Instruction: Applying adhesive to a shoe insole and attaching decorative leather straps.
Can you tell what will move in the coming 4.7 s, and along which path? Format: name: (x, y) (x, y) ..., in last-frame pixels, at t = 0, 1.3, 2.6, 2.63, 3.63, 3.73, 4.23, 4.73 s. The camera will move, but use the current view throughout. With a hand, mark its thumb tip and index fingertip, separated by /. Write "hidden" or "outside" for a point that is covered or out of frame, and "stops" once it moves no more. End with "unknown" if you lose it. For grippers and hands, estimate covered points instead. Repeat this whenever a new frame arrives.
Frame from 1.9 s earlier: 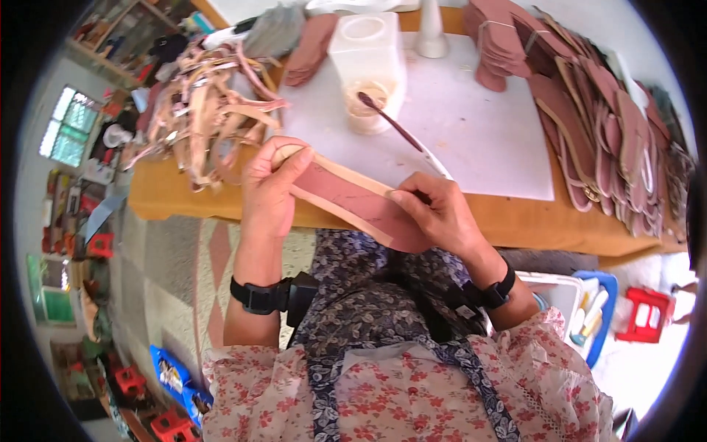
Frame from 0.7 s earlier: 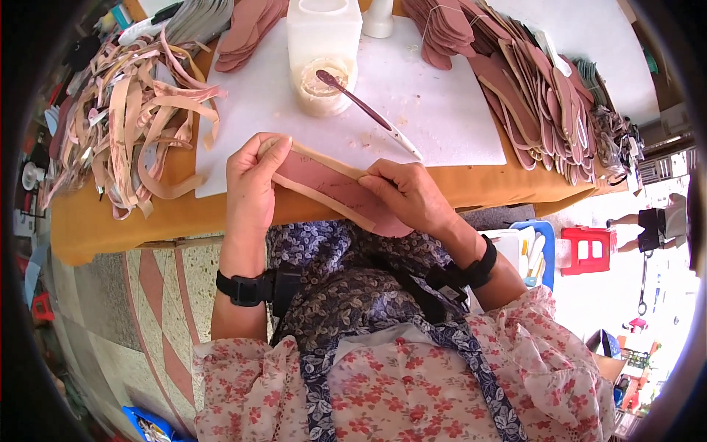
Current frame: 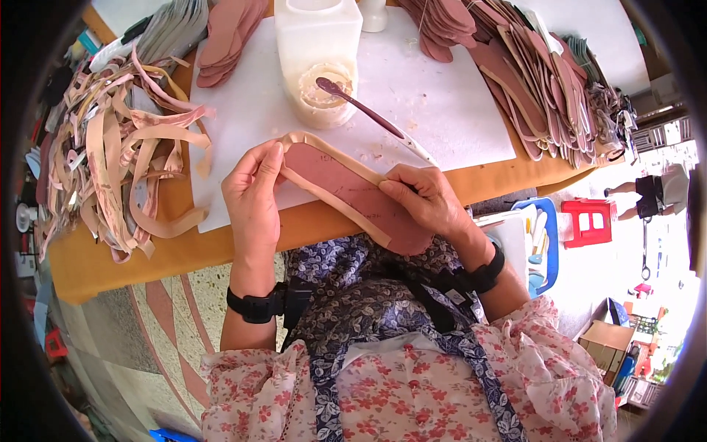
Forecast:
reddish-brown insole with tan edge trim: (351, 191) (356, 188) (351, 194) (351, 195) (355, 205) (351, 207) (346, 200) (341, 194)
left hand: (272, 146)/(281, 137) (285, 144)/(294, 144) (294, 137)/(303, 142) (294, 138)/(303, 143) (316, 147)/(319, 155) (319, 148)/(319, 157) (301, 141)/(306, 150) (273, 131)/(279, 134)
right hand: (382, 185)/(387, 192) (385, 182)/(388, 186) (382, 188)/(386, 188) (382, 189)/(386, 189) (354, 174)/(355, 166) (339, 168)/(343, 161) (348, 176)/(354, 179) (386, 195)/(387, 193)

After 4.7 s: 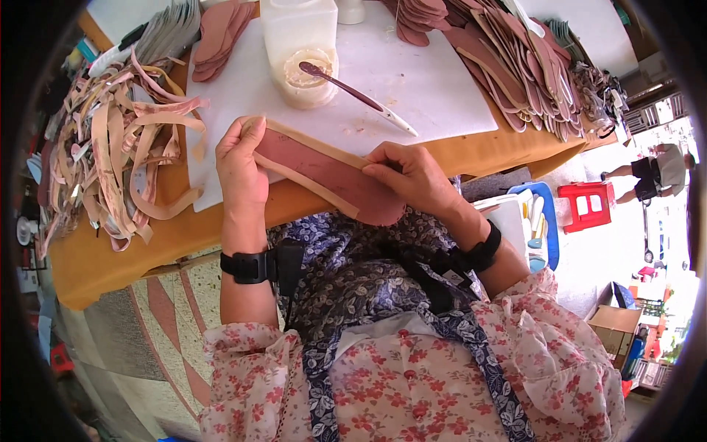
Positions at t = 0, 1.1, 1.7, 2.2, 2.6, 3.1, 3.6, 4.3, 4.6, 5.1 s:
maroon and white toothbrush: (360, 96) (360, 96) (358, 100) (346, 132) (330, 154) (323, 153) stops
left hand: (258, 118)/(264, 120) (234, 118)/(250, 105) (256, 149)/(248, 138) (254, 150)/(249, 143) (249, 151)/(249, 142) (249, 154)/(252, 133) (252, 156)/(248, 129) stops
right hand: (367, 171)/(368, 171) (355, 206)/(348, 189) (396, 132)/(397, 108) (394, 143)/(382, 130) (373, 160)/(367, 151) (364, 159)/(357, 150) (362, 163)/(343, 147) (362, 161)/(348, 148) (358, 166)/(346, 151) (360, 171)/(350, 154)

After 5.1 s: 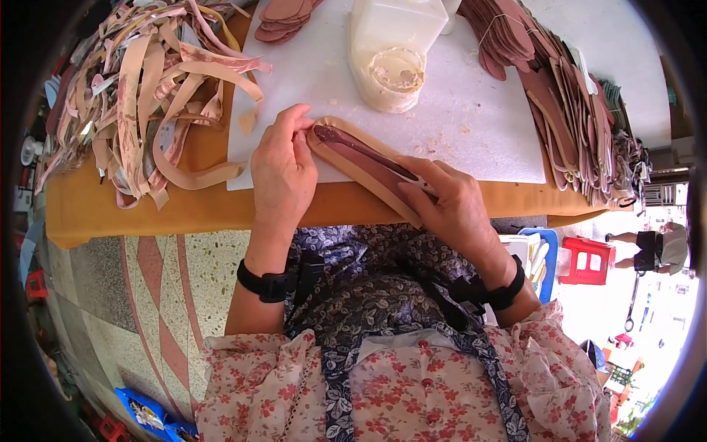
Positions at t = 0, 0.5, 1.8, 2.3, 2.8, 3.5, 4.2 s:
maroon and white toothbrush: (380, 159) (380, 150) (373, 156) (436, 105) (430, 109) (432, 117) (424, 115)
left hand: (300, 134)/(305, 106) (301, 131)/(305, 104) (298, 132)/(302, 103) (299, 133)/(305, 113) (297, 147)/(307, 123) (303, 160)/(318, 127) (305, 154)/(318, 129)
right hand: (410, 183)/(405, 163) (407, 178)/(402, 155) (400, 187)/(395, 163) (453, 143)/(453, 120) (447, 141)/(448, 121) (456, 146)/(455, 128) (456, 144)/(453, 131)

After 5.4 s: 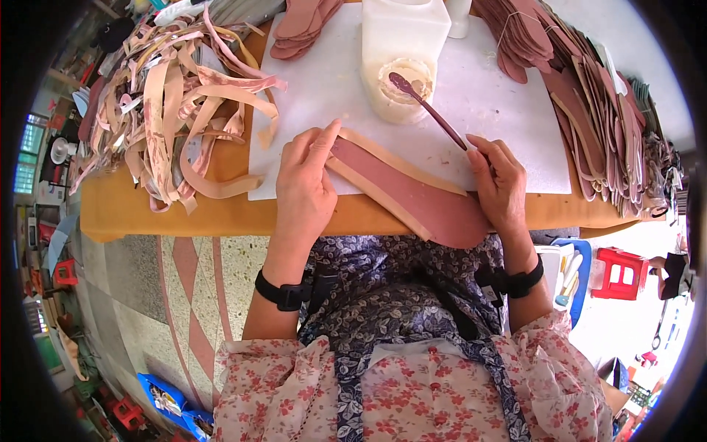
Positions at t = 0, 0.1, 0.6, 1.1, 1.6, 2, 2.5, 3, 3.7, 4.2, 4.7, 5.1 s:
maroon and white toothbrush: (441, 120) (441, 121) (439, 118) (439, 119) (439, 119) (437, 119) (437, 118) (437, 118) (437, 119) (439, 120) (440, 118) (474, 156)
left hand: (313, 161)/(335, 122) (314, 162)/(336, 124) (320, 164)/(338, 134) (314, 164)/(315, 129) (314, 177)/(324, 148) (314, 178)/(328, 148) (315, 176)/(327, 148) (312, 176)/(319, 140) (318, 170)/(337, 134) (319, 168)/(339, 136) (309, 168)/(334, 131) (308, 168)/(331, 131)

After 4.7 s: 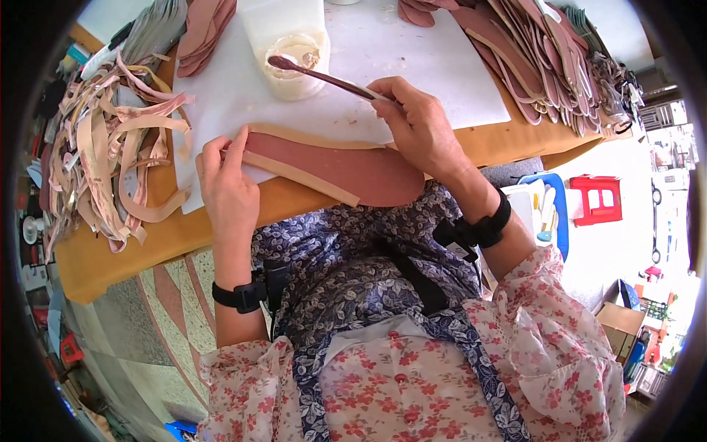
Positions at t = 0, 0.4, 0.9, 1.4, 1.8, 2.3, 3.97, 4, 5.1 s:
reddish-brown insole with tan edge trim: (329, 167) (325, 168) (344, 171) (342, 172) (343, 172) (337, 169) stops
maroon and white toothbrush: (340, 83) (385, 109) (436, 177) (430, 175) (424, 169) (420, 168) (413, 162) (416, 162) (423, 158)
left hand: (233, 170)/(245, 128) (232, 170)/(243, 128) (330, 153)/(336, 133) (363, 145)/(366, 139) (361, 141)/(362, 139) (342, 187)/(343, 141) (344, 207)/(345, 134) stops
right hand: (377, 102)/(374, 89) (429, 131)/(426, 123) (463, 187)/(462, 182) (460, 185)/(458, 178) (456, 181)/(454, 173) (451, 177)/(450, 170) (446, 168)/(453, 170) (448, 168)/(454, 170) (456, 166)/(462, 170)

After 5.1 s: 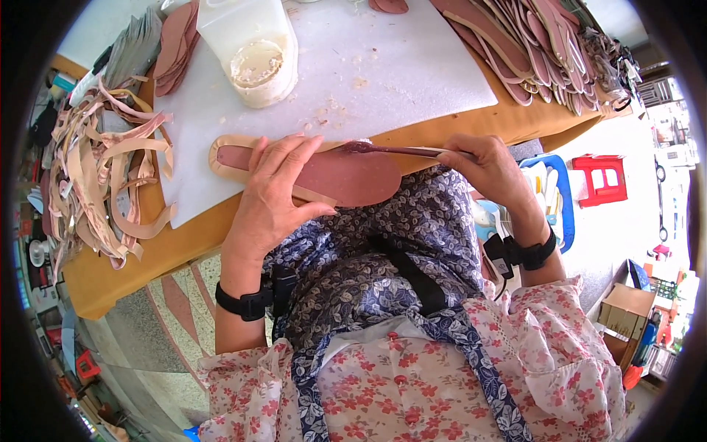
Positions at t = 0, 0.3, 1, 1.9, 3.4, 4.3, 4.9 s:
reddish-brown insole with tan edge trim: (312, 173) (312, 173) (277, 168) (279, 163) (288, 163) (250, 167) (240, 177)
maroon and white toothbrush: (409, 150) (425, 139) (322, 72) stops
left hand: (327, 209)/(319, 137) (325, 208)/(321, 140) (298, 199)/(274, 141) (310, 196)/(278, 135) (306, 190)/(280, 138) (229, 201)/(195, 169) (232, 229)/(198, 207)
right hand: (443, 157)/(450, 160) (456, 149)/(461, 157) (359, 85)/(351, 76) (342, 118)/(341, 76) (301, 182)/(295, 132) (314, 152)/(310, 105) (313, 152)/(308, 106)

